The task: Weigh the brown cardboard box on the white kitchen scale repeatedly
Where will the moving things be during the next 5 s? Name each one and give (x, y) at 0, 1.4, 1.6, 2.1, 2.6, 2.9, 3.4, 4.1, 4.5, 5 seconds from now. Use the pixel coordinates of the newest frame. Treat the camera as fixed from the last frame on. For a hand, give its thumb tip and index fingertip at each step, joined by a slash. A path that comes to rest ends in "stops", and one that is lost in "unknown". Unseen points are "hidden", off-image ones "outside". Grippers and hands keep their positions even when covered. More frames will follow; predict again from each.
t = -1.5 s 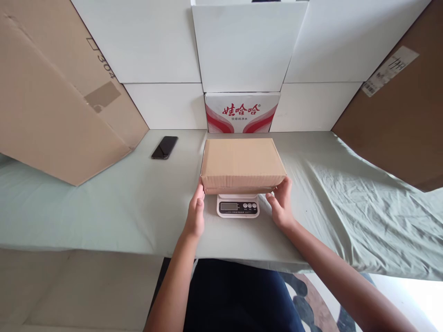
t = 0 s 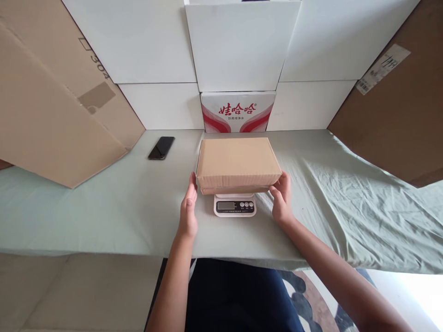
small brown cardboard box: (238, 165) (238, 165) (238, 165) (238, 165) (237, 141) (237, 143) (240, 164) stops
right hand: (270, 186)/(273, 171) (269, 148)/(282, 137) (293, 149)/(299, 140) (261, 153)/(265, 143) (253, 157)/(257, 141) (258, 173)/(265, 152) (263, 196)/(268, 173) (267, 190)/(274, 170) (299, 176)/(298, 166) (272, 187)/(268, 167)

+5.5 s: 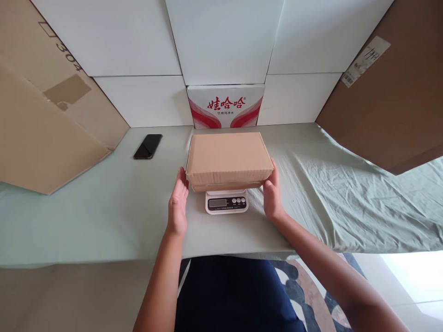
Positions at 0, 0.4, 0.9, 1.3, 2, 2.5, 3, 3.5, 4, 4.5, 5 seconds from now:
small brown cardboard box: (228, 161) (228, 161) (228, 161) (228, 161) (228, 161) (228, 161) (228, 161) (228, 161) (229, 161) (228, 132) (223, 137)
left hand: (172, 196)/(183, 169) (171, 196)/(181, 169) (173, 196)/(183, 169) (174, 196)/(184, 169) (177, 196)/(187, 170) (176, 196)/(188, 170) (178, 196)/(189, 171) (178, 197)/(189, 172) (180, 196)/(191, 173) (179, 154)/(194, 142) (191, 144)/(198, 141)
right hand: (266, 180)/(268, 159) (271, 177)/(274, 158) (269, 176)/(272, 159) (269, 176)/(269, 158) (266, 175)/(263, 160) (266, 175)/(261, 161) (266, 175)/(260, 162) (265, 174)/(259, 163) (267, 176)/(262, 161) (256, 148)/(267, 122) (243, 144)/(250, 127)

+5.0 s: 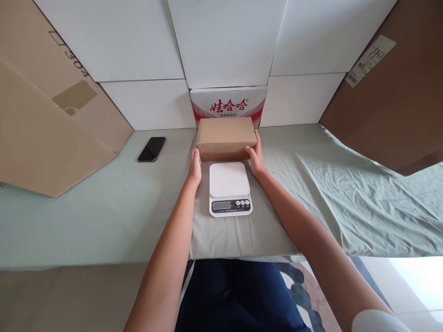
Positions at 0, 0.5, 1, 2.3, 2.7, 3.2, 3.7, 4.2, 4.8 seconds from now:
small brown cardboard box: (226, 138) (227, 140) (227, 140) (231, 162) stops
left hand: (194, 146)/(201, 143) (187, 146)/(194, 144) (192, 147)/(201, 144) (186, 201)/(198, 176) (186, 198)/(196, 174) (186, 197)/(196, 174) unknown

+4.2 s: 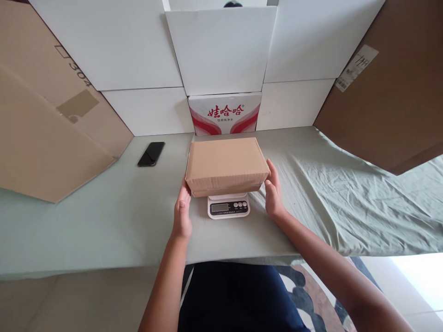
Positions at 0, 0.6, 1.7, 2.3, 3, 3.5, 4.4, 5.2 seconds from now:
small brown cardboard box: (226, 166) (226, 166) (226, 166) (226, 166) (226, 166) (226, 166) (225, 166) (224, 136)
left hand: (180, 200)/(189, 175) (180, 200)/(190, 175) (181, 201)/(189, 176) (181, 201)/(191, 176) (183, 201)/(191, 177) (183, 201)/(192, 178) (185, 200)/(194, 178) (191, 148)/(200, 143)
right hand: (265, 179)/(267, 160) (267, 178)/(266, 160) (268, 178)/(267, 160) (267, 177)/(265, 159) (268, 177)/(263, 159) (267, 177)/(263, 159) (261, 180)/(258, 162) (249, 146)/(253, 129)

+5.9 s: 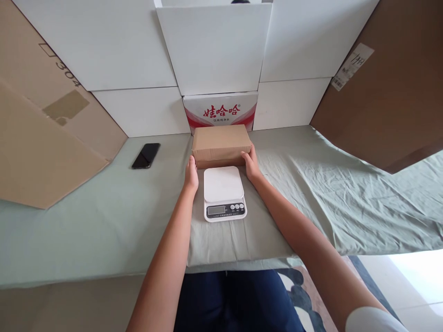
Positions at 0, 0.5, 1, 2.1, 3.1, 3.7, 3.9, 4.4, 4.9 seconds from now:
small brown cardboard box: (221, 146) (221, 145) (221, 145) (221, 145) (221, 145) (221, 145) (221, 146) (220, 139) (224, 164)
left hand: (189, 153)/(199, 151) (190, 154)/(197, 151) (189, 154)/(200, 151) (190, 155)/(200, 152) (191, 156)/(198, 151) (191, 155)/(197, 151) (192, 156)/(197, 151) (188, 157)/(195, 148) (184, 199)/(192, 177)
right hand: (242, 152)/(243, 138) (241, 152)/(243, 139) (241, 151)/(243, 138) (240, 152)/(243, 137) (240, 153)/(242, 140) (240, 153)/(242, 140) (240, 153)/(242, 140) (241, 154)/(251, 132) (250, 187)/(266, 157)

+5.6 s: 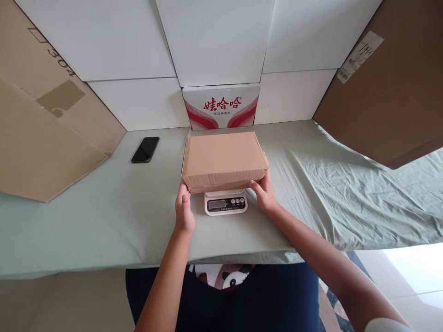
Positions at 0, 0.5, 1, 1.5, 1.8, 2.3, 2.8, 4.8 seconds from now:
small brown cardboard box: (224, 162) (224, 162) (224, 162) (224, 162) (224, 162) (224, 162) (224, 162) (220, 140)
left hand: (184, 195)/(191, 172) (174, 195)/(176, 170) (174, 195)/(180, 170) (174, 195)/(180, 169) (175, 195)/(181, 169) (176, 194)/(186, 170) (174, 194)/(186, 170) (183, 149)/(190, 144)
right hand: (249, 180)/(261, 152) (269, 170)/(279, 147) (270, 166)/(270, 149) (266, 167)/(266, 151) (267, 166)/(265, 151) (268, 163)/(265, 150) (271, 160)/(267, 148) (248, 141)/(249, 130)

